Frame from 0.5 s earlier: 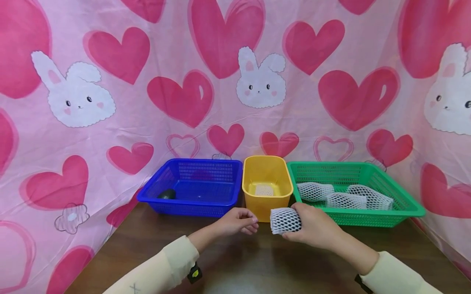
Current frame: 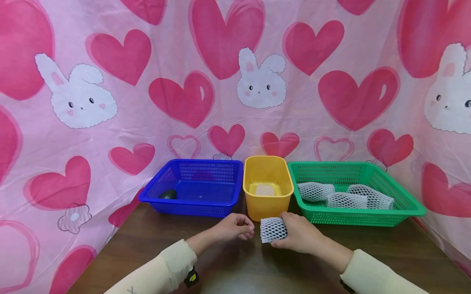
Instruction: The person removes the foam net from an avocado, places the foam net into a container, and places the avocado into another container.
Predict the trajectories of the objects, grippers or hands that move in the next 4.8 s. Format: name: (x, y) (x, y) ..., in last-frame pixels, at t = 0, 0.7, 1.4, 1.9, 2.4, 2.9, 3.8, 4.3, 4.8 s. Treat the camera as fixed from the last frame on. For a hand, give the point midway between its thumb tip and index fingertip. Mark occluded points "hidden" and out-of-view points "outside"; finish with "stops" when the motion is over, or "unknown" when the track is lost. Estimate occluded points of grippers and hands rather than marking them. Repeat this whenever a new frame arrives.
dark green avocado: (277, 229) (272, 233) (274, 237) (276, 238) (276, 237) (275, 236) (270, 237) (263, 235) (258, 232)
left hand: (253, 232) (255, 238) (257, 238) (260, 233) (265, 232) (269, 237) (266, 237) (259, 234) (254, 234)
right hand: (275, 235) (270, 241) (278, 242) (281, 244) (279, 244) (279, 244) (284, 245) (286, 243) (292, 240)

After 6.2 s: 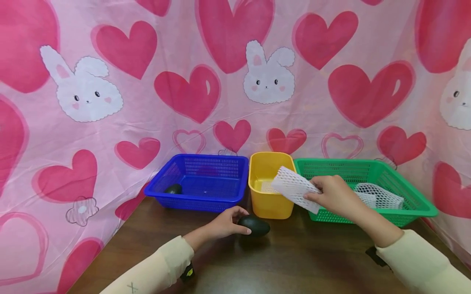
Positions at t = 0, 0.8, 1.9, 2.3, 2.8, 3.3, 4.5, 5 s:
dark green avocado: (254, 226) (254, 225) (252, 226) (252, 227) (251, 226) (252, 226) (239, 210) (225, 191)
white foam net: (296, 189) (276, 163) (265, 176) (261, 177) (260, 178) stops
left hand: (249, 226) (249, 225) (247, 226) (247, 227) (246, 227) (246, 226) (233, 209) (220, 190)
right hand: (306, 198) (283, 171) (268, 180) (264, 184) (259, 185) (261, 187) (267, 168) (260, 177)

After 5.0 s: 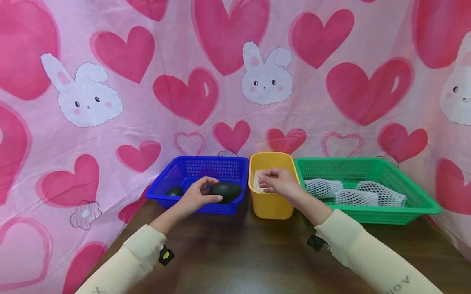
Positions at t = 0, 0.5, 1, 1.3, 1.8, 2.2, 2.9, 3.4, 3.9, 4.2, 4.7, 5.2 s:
dark green avocado: (225, 192) (212, 178) (203, 175) (201, 175) (199, 181) (196, 184) (195, 189) (196, 189) stops
left hand: (220, 192) (206, 180) (198, 176) (196, 177) (195, 182) (193, 184) (192, 190) (192, 192) (192, 193) (192, 193) (194, 190) (195, 183)
right hand: (259, 178) (239, 202) (236, 208) (238, 205) (237, 203) (237, 202) (237, 202) (237, 202) (237, 202) (236, 202) (237, 203) (244, 202)

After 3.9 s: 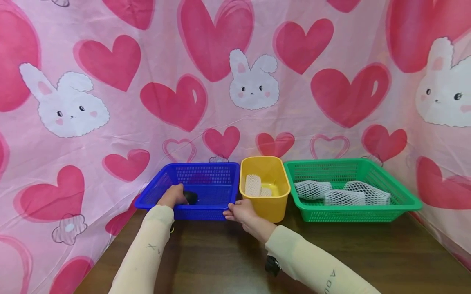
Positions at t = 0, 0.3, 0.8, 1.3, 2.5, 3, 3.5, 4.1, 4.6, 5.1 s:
left hand: (183, 201) (183, 200) (185, 198) (186, 190) (219, 175) (249, 185) (278, 203) (295, 215) (303, 212) (305, 210)
right hand: (228, 208) (228, 208) (228, 208) (235, 208) (285, 167) (313, 161) (329, 165) (339, 177) (344, 186) (339, 195)

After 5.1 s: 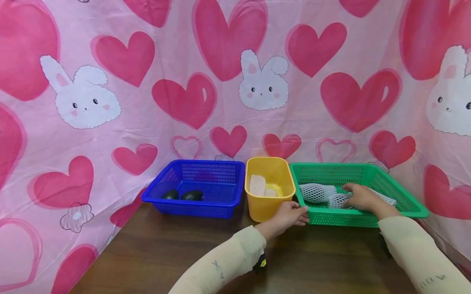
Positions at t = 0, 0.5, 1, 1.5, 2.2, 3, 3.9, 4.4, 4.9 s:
dark green avocado: (345, 201) (342, 200) (342, 200) (341, 200) (341, 197) (341, 181) (324, 185) (309, 197) (292, 211)
white foam net: (341, 201) (339, 200) (338, 199) (337, 198) (336, 196) (336, 180) (320, 183) (305, 195) (288, 210)
left hand: (309, 211) (310, 211) (310, 212) (310, 212) (311, 212) (309, 213) (288, 215) (274, 217) (259, 218)

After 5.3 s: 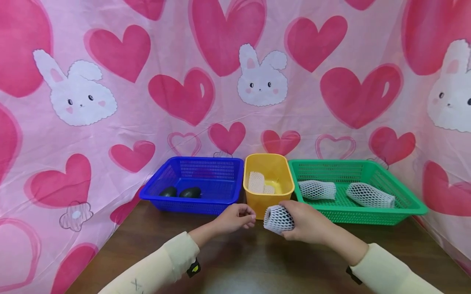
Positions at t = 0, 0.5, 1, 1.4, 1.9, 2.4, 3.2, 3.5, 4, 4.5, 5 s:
dark green avocado: (283, 220) (275, 230) (272, 234) (272, 235) (273, 236) (274, 236) (274, 237) (273, 237) (270, 236) (265, 234) (262, 234)
white foam net: (280, 220) (272, 230) (269, 234) (269, 235) (272, 236) stops
left hand: (255, 220) (254, 227) (253, 234) (256, 236) (257, 234) (260, 231) (265, 234) (266, 237) (265, 238) (259, 235) (257, 236)
right hand: (279, 223) (272, 233) (269, 238) (269, 238) (276, 238) (277, 239) (276, 242) (276, 242) (279, 244) stops

